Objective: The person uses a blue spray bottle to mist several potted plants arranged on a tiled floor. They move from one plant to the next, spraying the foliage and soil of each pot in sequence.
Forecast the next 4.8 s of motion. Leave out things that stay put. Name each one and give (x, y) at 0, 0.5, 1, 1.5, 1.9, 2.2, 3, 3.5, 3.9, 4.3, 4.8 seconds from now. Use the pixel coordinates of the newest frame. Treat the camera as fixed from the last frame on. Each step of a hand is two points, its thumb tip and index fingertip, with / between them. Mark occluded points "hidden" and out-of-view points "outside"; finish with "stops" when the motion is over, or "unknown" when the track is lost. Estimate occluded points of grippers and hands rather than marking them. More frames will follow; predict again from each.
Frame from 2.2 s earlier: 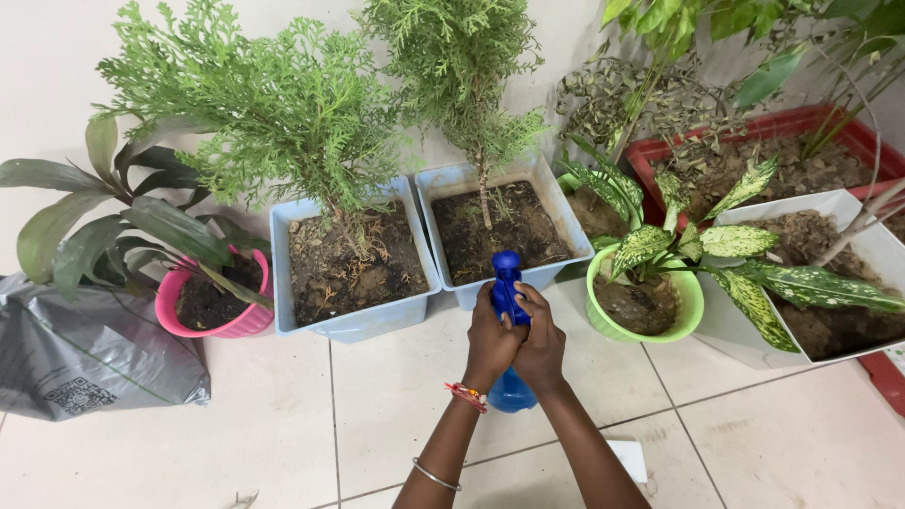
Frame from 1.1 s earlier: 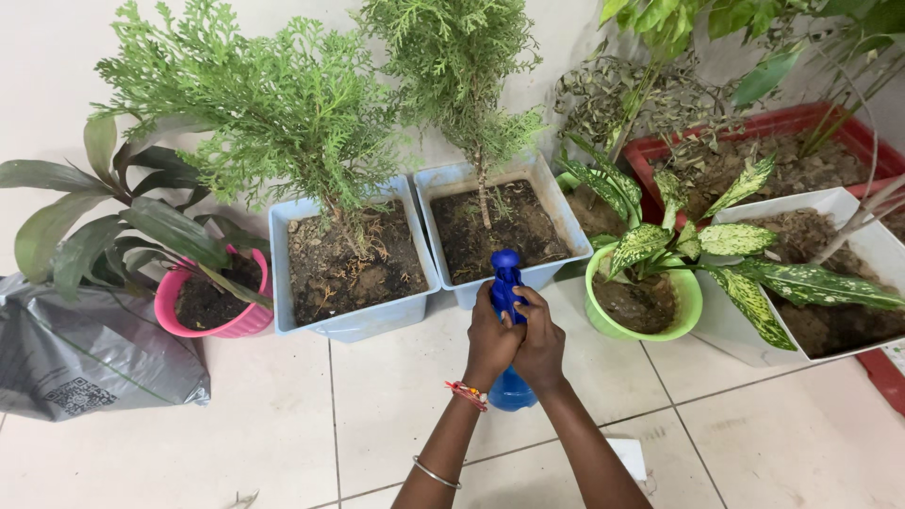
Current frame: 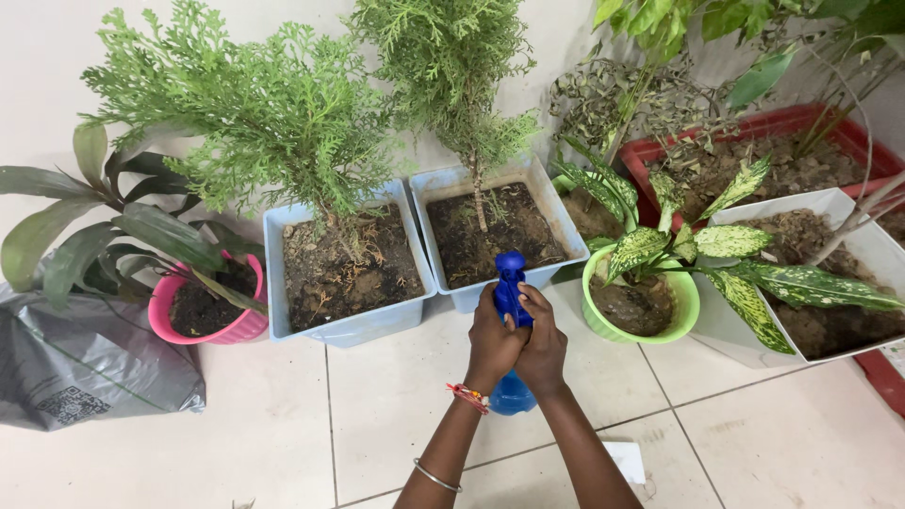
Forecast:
blue spray bottle: (512, 310) (512, 310) (511, 310) (511, 310) (511, 309) (510, 309) (510, 309) (509, 310) (558, 324) (651, 352) (665, 353)
left hand: (526, 322)/(496, 282) (524, 322)/(496, 281) (524, 323)/(496, 282) (525, 322)/(495, 282) (525, 323)/(496, 282) (525, 321)/(496, 283) (524, 322)/(495, 282) (522, 326)/(497, 282) (573, 344)/(544, 292) (659, 380)/(636, 316) (669, 381)/(653, 316)
right hand: (506, 316)/(524, 303) (506, 316)/(523, 302) (505, 315)/(523, 303) (505, 315)/(523, 304) (504, 315)/(523, 303) (504, 316)/(522, 301) (504, 316)/(521, 303) (505, 316)/(521, 308) (554, 330)/(578, 314) (640, 357)/(667, 356) (654, 358)/(680, 357)

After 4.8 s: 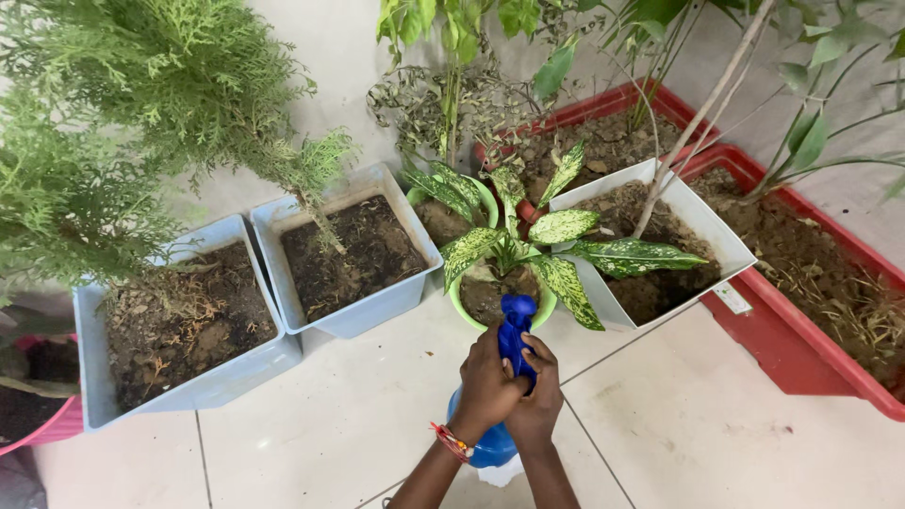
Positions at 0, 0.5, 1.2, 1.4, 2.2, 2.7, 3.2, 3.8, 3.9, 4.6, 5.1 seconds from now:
left hand: (524, 379)/(499, 318) (513, 365)/(491, 311) stops
right hand: (503, 362)/(523, 355) (495, 347)/(513, 336) (494, 350)/(513, 337) (492, 353)/(512, 339) (493, 350)/(515, 335) stops

